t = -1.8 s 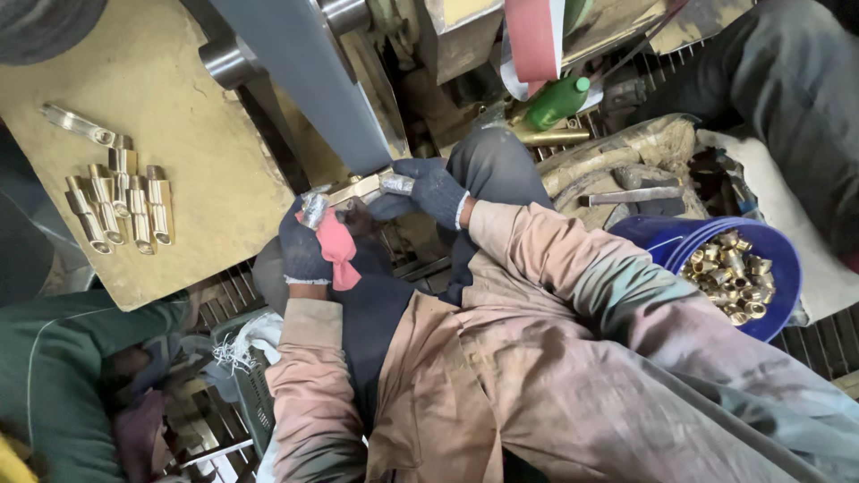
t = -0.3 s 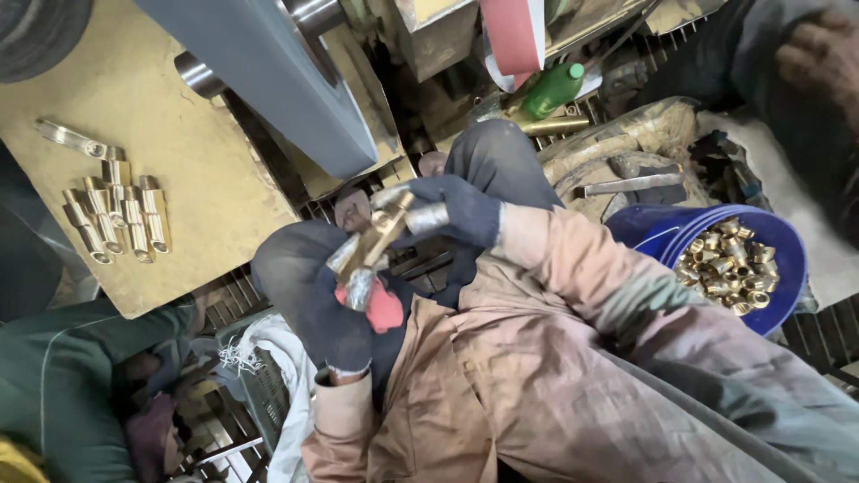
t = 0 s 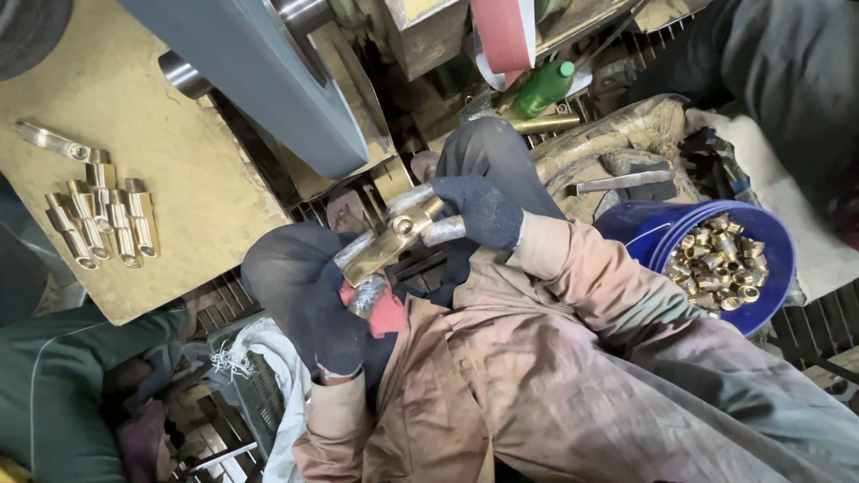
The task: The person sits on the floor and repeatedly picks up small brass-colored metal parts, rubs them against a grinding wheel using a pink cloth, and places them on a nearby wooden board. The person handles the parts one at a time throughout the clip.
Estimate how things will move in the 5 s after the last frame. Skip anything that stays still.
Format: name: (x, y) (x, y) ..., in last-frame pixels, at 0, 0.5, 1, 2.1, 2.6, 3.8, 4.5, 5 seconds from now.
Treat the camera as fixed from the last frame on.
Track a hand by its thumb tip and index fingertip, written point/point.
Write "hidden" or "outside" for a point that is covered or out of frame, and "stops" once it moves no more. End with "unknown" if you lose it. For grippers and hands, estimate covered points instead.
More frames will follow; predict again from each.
brass tube fitting: (392, 240) (369, 174) (370, 173) (410, 212) (434, 254) (384, 169) (382, 168) (383, 183)
pink cloth: (383, 311) (356, 242) (357, 230) (366, 277) (379, 300) (360, 239) (369, 231) (369, 238)
left hand: (365, 284)/(356, 257) (339, 202)/(337, 187) (337, 193)/(343, 185) (380, 258)/(376, 223) (388, 289)/(384, 260) (351, 197)/(353, 198) (378, 198)/(375, 181) (387, 223)/(384, 193)
right hand: (422, 240)/(398, 205) (394, 169)/(382, 146) (388, 175)/(381, 146) (426, 220)/(418, 190) (436, 230)/(417, 244) (413, 154)/(401, 138) (398, 168)/(395, 146) (387, 199)/(386, 170)

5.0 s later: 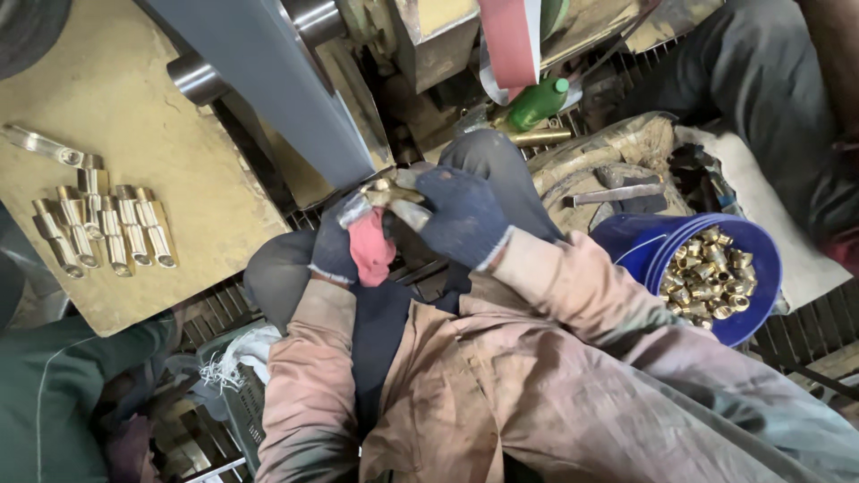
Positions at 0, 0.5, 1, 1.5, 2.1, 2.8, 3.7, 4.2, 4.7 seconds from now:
brass tube fitting: (389, 193) (370, 217) (353, 191) (351, 193) (358, 203) (417, 253) (427, 289) (421, 264) (372, 191)
pink cloth: (370, 247) (347, 274) (344, 251) (359, 254) (368, 269) (404, 323) (393, 329) (391, 330) (355, 266)
left hand: (389, 232)/(386, 202) (336, 234)/(344, 220) (315, 201)/(327, 198) (336, 212)/(335, 196) (343, 232)/(343, 214) (388, 286)/(382, 256) (383, 298)/(383, 278) (378, 293)/(375, 272) (342, 223)/(343, 218)
right hand: (399, 210)/(399, 181) (408, 221)/(398, 192) (388, 175)/(381, 166) (381, 162)/(373, 170) (383, 168)/(373, 171) (452, 243)/(430, 203) (445, 275)/(429, 271) (454, 270)/(425, 237) (399, 184)/(385, 169)

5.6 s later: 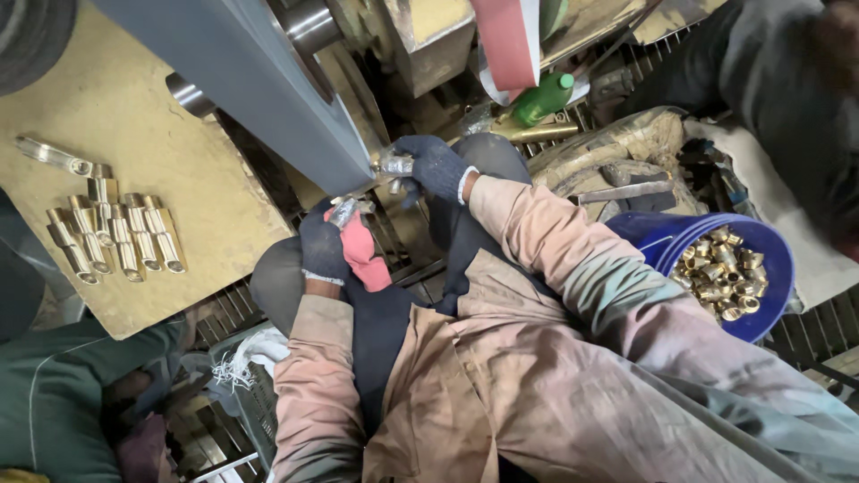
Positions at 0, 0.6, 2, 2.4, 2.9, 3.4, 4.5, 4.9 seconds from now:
brass tube fitting: (365, 182) (420, 259) (378, 182) (384, 181) (390, 180) (381, 180) (375, 166) (383, 178)
pink cloth: (361, 251) (388, 310) (372, 239) (380, 234) (385, 234) (379, 232) (368, 216) (364, 240)
left hand: (341, 209)/(346, 199) (379, 283)/(376, 256) (353, 195)/(357, 183) (360, 192)/(365, 180) (370, 186)/(383, 180) (357, 195)/(361, 182) (345, 166)/(351, 153) (360, 184)/(365, 174)
right hand: (387, 163)/(383, 165) (448, 280)/(423, 236) (389, 186)/(386, 164) (402, 183)/(399, 157) (406, 179)/(409, 156) (397, 174)/(401, 155) (393, 152)/(399, 144) (415, 173)/(407, 161)

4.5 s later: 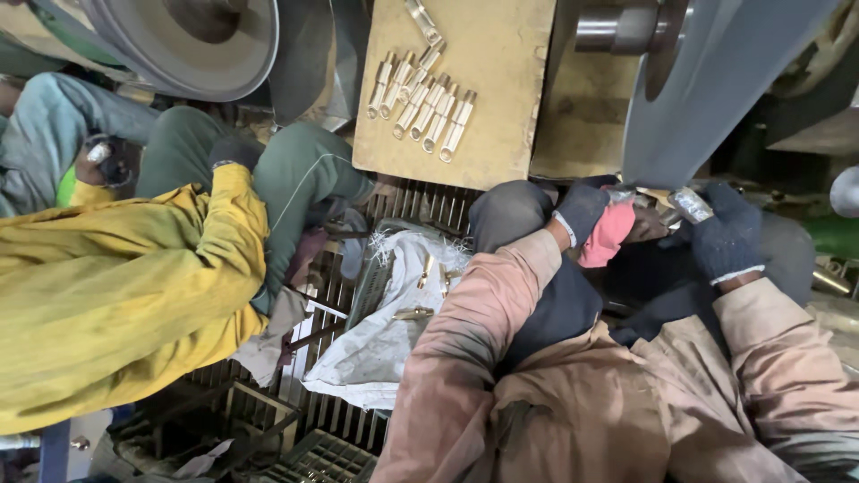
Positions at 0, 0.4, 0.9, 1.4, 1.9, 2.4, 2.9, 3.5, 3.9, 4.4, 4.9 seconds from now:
brass tube fitting: (654, 199) (663, 215) (662, 238) (670, 293) (669, 311) (663, 245) (636, 209) (632, 252) (617, 236) (612, 238) (627, 263)
pink cloth: (608, 232) (600, 249) (593, 258) (598, 299) (599, 317) (582, 279) (578, 254) (585, 273) (583, 259) (582, 256) (596, 282)
left hand: (628, 181)/(641, 174) (644, 206)/(655, 201) (624, 219)/(646, 205) (628, 279)/(643, 265) (623, 299)/(640, 282) (603, 246)/(618, 233) (589, 195)/(605, 205) (604, 239)/(618, 231) (598, 222)/(610, 212) (598, 221)/(598, 217) (615, 263)/(628, 238)
right hand: (684, 199)/(692, 196) (695, 231)/(692, 215) (688, 269)/(684, 236) (681, 335)/(696, 291) (685, 352)/(703, 304) (693, 267)/(698, 233) (680, 214)/(674, 207) (629, 294)/(638, 271) (606, 270)/(613, 247) (618, 261)/(609, 241) (612, 292)/(617, 272)

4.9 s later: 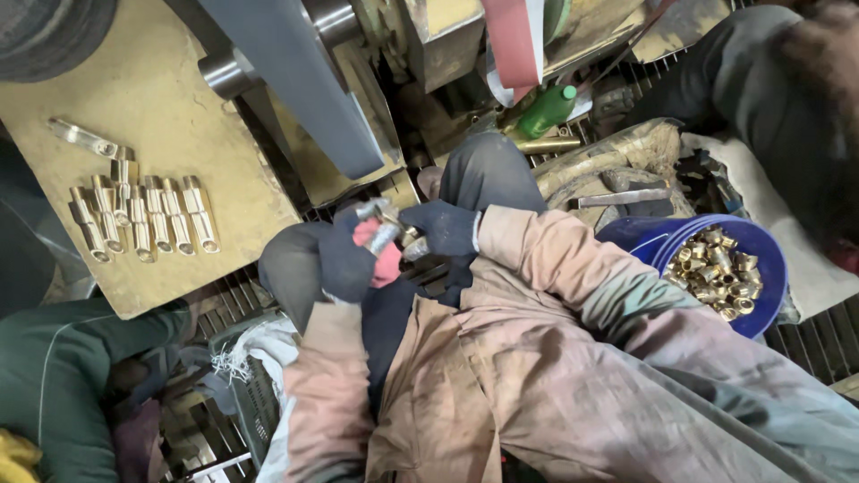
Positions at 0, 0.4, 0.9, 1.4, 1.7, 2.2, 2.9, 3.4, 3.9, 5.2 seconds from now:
brass tube fitting: (397, 225) (397, 271) (275, 315) (328, 381) (346, 386) (341, 377) hidden hidden hidden hidden
brass tube fitting: (200, 215) (200, 215) (200, 215) (200, 215) (200, 215) (200, 215) (190, 194) (195, 193) (218, 198) (422, 232)
pink cloth: (383, 258) (381, 286) (276, 360) (299, 388) (316, 388) (341, 388) (210, 217) (208, 273) (245, 246) (386, 295)
left hand: (384, 232)/(380, 207) (403, 279)/(389, 265) (276, 343)/(253, 334) (297, 377)/(297, 383) (329, 378)/(329, 387) (318, 378)/(319, 379) (203, 222)/(184, 208) (210, 210)/(199, 207) (210, 217)/(201, 210) (387, 263)/(379, 251)
right hand: (409, 254)/(403, 236) (408, 285)/(390, 272) (401, 258)/(384, 231) (400, 254)/(384, 236) (398, 253)/(386, 238) (397, 249)/(385, 234) (398, 246)/(391, 230) (399, 248)/(397, 236) (401, 244)/(403, 233) (452, 232)/(432, 207)

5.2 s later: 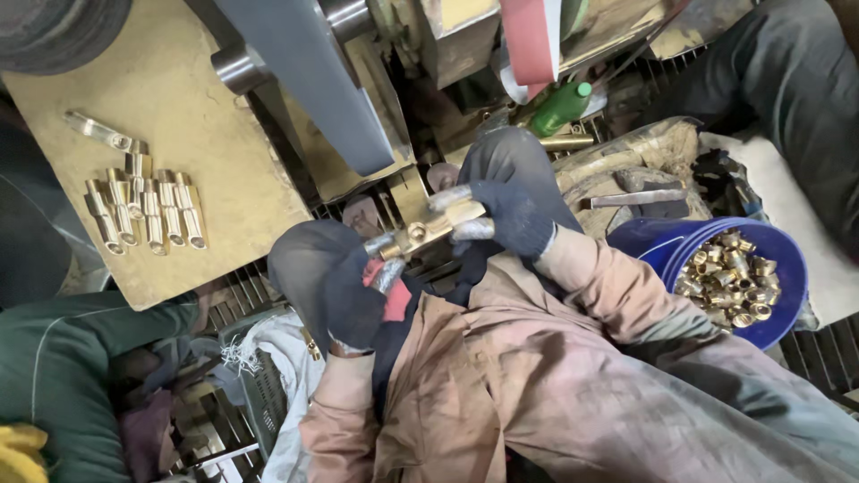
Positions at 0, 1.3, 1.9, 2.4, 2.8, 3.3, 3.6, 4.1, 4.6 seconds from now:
brass tube fitting: (429, 231) (405, 164) (415, 169) (408, 170) (402, 174) (408, 213) (374, 197) (373, 184) (372, 187)
pink cloth: (392, 294) (382, 239) (384, 245) (386, 239) (390, 234) (382, 271) (360, 259) (366, 248) (377, 250)
left hand: (393, 261)/(385, 249) (377, 187)/(381, 180) (374, 195)/(379, 194) (383, 193)/(386, 188) (393, 203)/(392, 195) (409, 261)/(401, 234) (365, 216)/(364, 200) (343, 199)/(355, 189) (357, 204)/(357, 189)
right hand: (459, 231)/(439, 205) (428, 146)/(424, 143) (439, 160)/(428, 146) (427, 165)/(425, 151) (405, 172)/(423, 163) (429, 223)/(422, 190) (410, 196)/(410, 169) (408, 167)/(401, 158) (400, 157)/(392, 163)

